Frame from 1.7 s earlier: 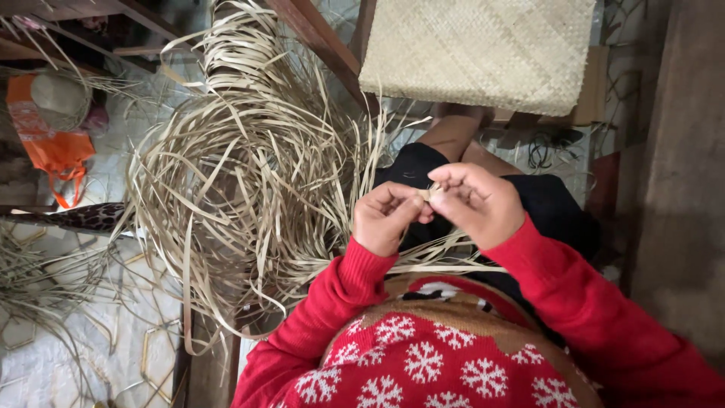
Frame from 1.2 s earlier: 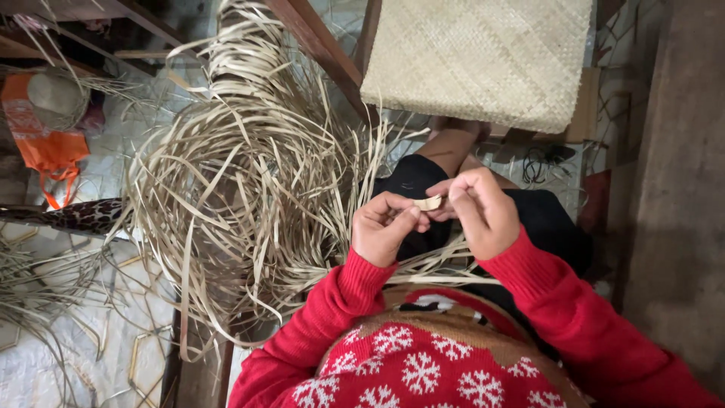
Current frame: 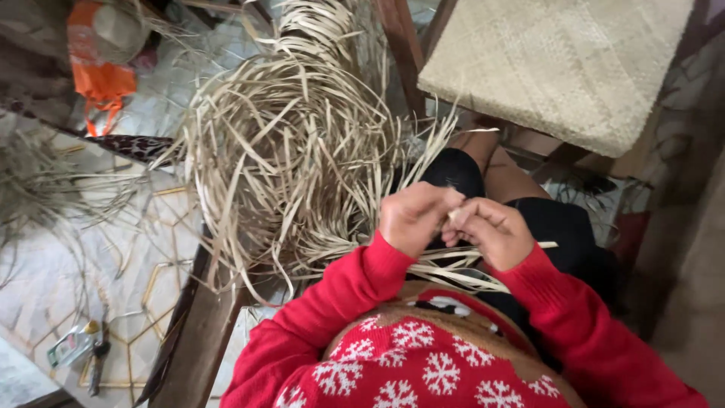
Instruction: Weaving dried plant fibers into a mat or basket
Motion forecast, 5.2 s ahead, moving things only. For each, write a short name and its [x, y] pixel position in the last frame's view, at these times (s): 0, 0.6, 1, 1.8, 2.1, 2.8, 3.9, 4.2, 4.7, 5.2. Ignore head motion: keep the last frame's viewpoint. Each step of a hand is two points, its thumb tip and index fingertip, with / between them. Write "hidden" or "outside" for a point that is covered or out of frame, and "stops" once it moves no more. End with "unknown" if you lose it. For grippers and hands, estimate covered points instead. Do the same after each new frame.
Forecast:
split dried palm strip: [452, 215] [454, 208] [413, 188] [403, 184] [412, 184] [400, 191] [383, 230] [357, 249] [330, 272] [332, 276]
left hand: [457, 198]/[455, 194] [454, 202]/[456, 196] [404, 164]/[416, 165] [414, 177]/[416, 173] [422, 184]/[422, 178] [407, 190]/[408, 187] [381, 233]/[384, 226] [378, 252]/[388, 231] [330, 265]/[352, 245] [338, 274]/[360, 248]
right hand: [458, 220]/[456, 227] [464, 214]/[454, 226] [434, 239]/[431, 247] [424, 202]/[424, 200] [419, 206]/[421, 207] [434, 203]/[432, 195] [415, 237]/[414, 243] [387, 246]/[386, 245] [442, 238]/[449, 234] [356, 282]/[365, 281]

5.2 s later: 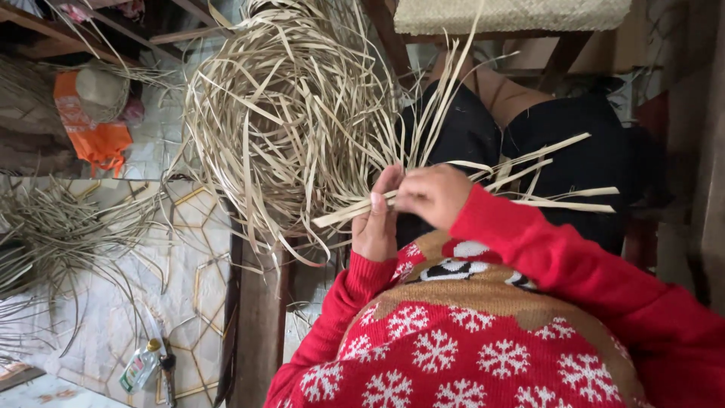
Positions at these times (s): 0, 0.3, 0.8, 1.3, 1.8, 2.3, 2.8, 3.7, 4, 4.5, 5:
split dried palm strip: [372, 205] [361, 211] [346, 215] [347, 213] [482, 198] [515, 154] [511, 153] [503, 144] [501, 143] [506, 149] [509, 145]
left hand: [378, 195]/[391, 167] [360, 204]/[374, 178] [339, 208]/[357, 184] [340, 204]/[366, 188] [422, 197]/[409, 163] [443, 173]/[437, 174] [438, 220]/[429, 222] [433, 178]/[432, 179] [452, 179]/[451, 165] [426, 197]/[422, 204] [415, 183]/[412, 178]
right hand: [397, 206]/[405, 205] [454, 163]/[445, 169] [413, 180]/[411, 164] [409, 186]/[405, 178] [416, 165]/[412, 158] [479, 165]/[476, 138] [460, 171]/[461, 161] [464, 177]/[464, 169] [465, 179]/[464, 170] [464, 175]/[465, 167] [471, 190]/[491, 193]

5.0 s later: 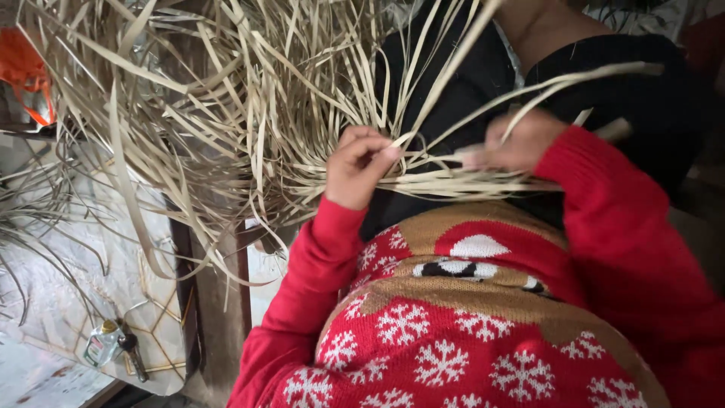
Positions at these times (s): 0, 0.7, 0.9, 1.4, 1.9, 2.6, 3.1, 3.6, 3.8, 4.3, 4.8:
split dried palm strip: [527, 102] [509, 99] [502, 106] [503, 107] [498, 118] [503, 104] [475, 99] [481, 113] [479, 114] [481, 107] [482, 105]
left hand: [396, 154]/[393, 146] [413, 159]/[418, 155] [410, 156]/[415, 154] [421, 159]/[422, 159] [423, 157]/[421, 153] [429, 147]/[425, 150] [429, 140]/[428, 136] [409, 167]/[411, 161] [407, 171]/[409, 165] [412, 168]/[407, 168] [416, 171]/[409, 170]
right hand: [467, 162]/[493, 165] [428, 141]/[433, 125] [433, 144]/[428, 142] [448, 129]/[448, 124] [423, 159]/[419, 155] [441, 153]/[451, 159] [421, 191]/[423, 189] [457, 142]/[455, 151] [461, 129]/[459, 136] [455, 123]/[454, 132] [429, 138]/[427, 144]

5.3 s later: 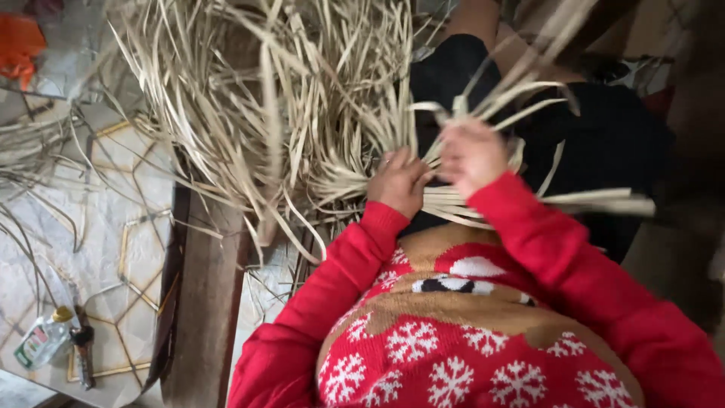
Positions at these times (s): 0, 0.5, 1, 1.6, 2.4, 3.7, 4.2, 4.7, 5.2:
split dried palm strip: [498, 111] [505, 106] [513, 104] [488, 113] [479, 120] [488, 120] [527, 112] [403, 111] hidden
left hand: [427, 176]/[426, 169] [440, 178]/[439, 174] [430, 175]/[429, 172] [414, 177]/[414, 175] [415, 179]/[416, 177] [407, 166]/[407, 153] [521, 133]/[508, 149] [395, 51]/[380, 36] [448, 146]/[455, 136]
right hand: [443, 128]/[451, 132] [479, 109]/[479, 120] [512, 98]/[513, 99] [497, 155]/[491, 144] [474, 134]/[472, 123] [541, 117]/[537, 118] [582, 109]/[562, 86] [623, 72]/[629, 67] [566, 160]/[557, 145]

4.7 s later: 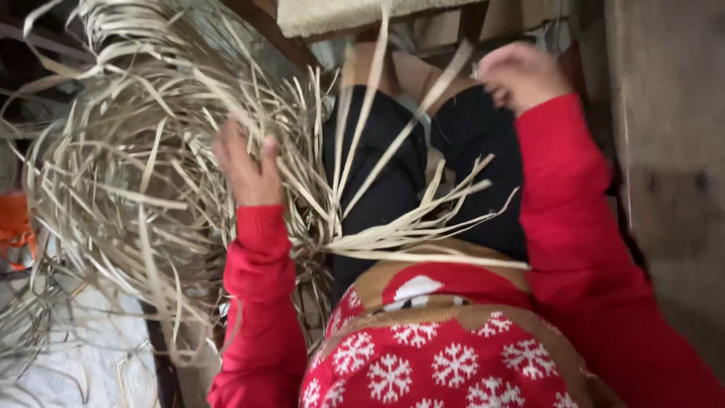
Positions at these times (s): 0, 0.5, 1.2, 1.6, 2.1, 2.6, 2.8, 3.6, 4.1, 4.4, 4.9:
narrow dried palm strip: [436, 202] [436, 202] [438, 208] [438, 158] [442, 152] [434, 155] [429, 165] [399, 177] [394, 194] stops
left hand: [274, 138]/[254, 133] [373, 183]/[375, 173] [364, 187]/[361, 189] [418, 185]/[414, 182] [439, 166]/[440, 149] [434, 165]/[435, 156] [433, 171]/[436, 161] [415, 168]/[416, 162] [408, 192]/[407, 190] stops
right hand: [483, 73]/[484, 67] [466, 165]/[456, 153] [458, 208]/[450, 209] [471, 145]/[466, 138] [451, 142]/[449, 131] [452, 158]/[446, 145] [451, 164]/[445, 154] [426, 174]/[422, 172] [417, 195]/[415, 195] [416, 193]/[414, 193] [415, 186]/[411, 190]

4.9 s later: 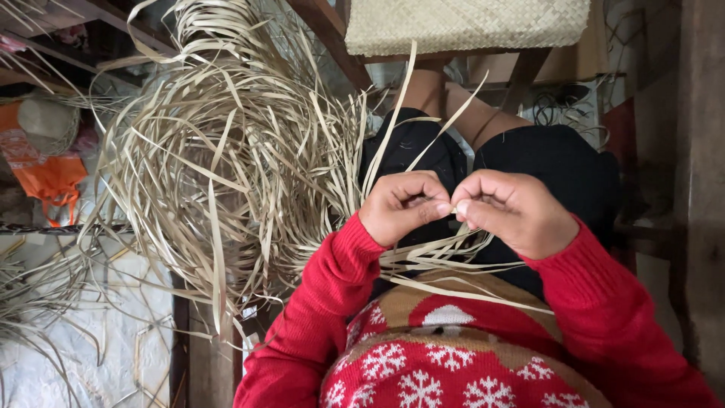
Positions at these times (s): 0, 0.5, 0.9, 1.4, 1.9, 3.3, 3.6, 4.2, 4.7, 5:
narrow dried palm strip: [454, 211] [446, 211] [447, 219] [447, 191] [442, 182] [444, 198] [444, 204] [440, 219] stops
left hand: [450, 210]/[448, 212] [444, 206]/[442, 211] [444, 214]/[443, 217] [443, 197]/[439, 184] [441, 197]/[445, 192] [435, 202]/[436, 187] [444, 205]/[448, 190] [437, 215]/[434, 214] stops
right hand: [460, 210]/[455, 213] [453, 209]/[450, 211] [452, 222]/[452, 223] [457, 199]/[453, 195] [448, 201]/[448, 200] [452, 196]/[452, 196] [451, 200]/[453, 194] [447, 223]/[444, 220] [446, 225]/[446, 227] [445, 226]/[446, 228]

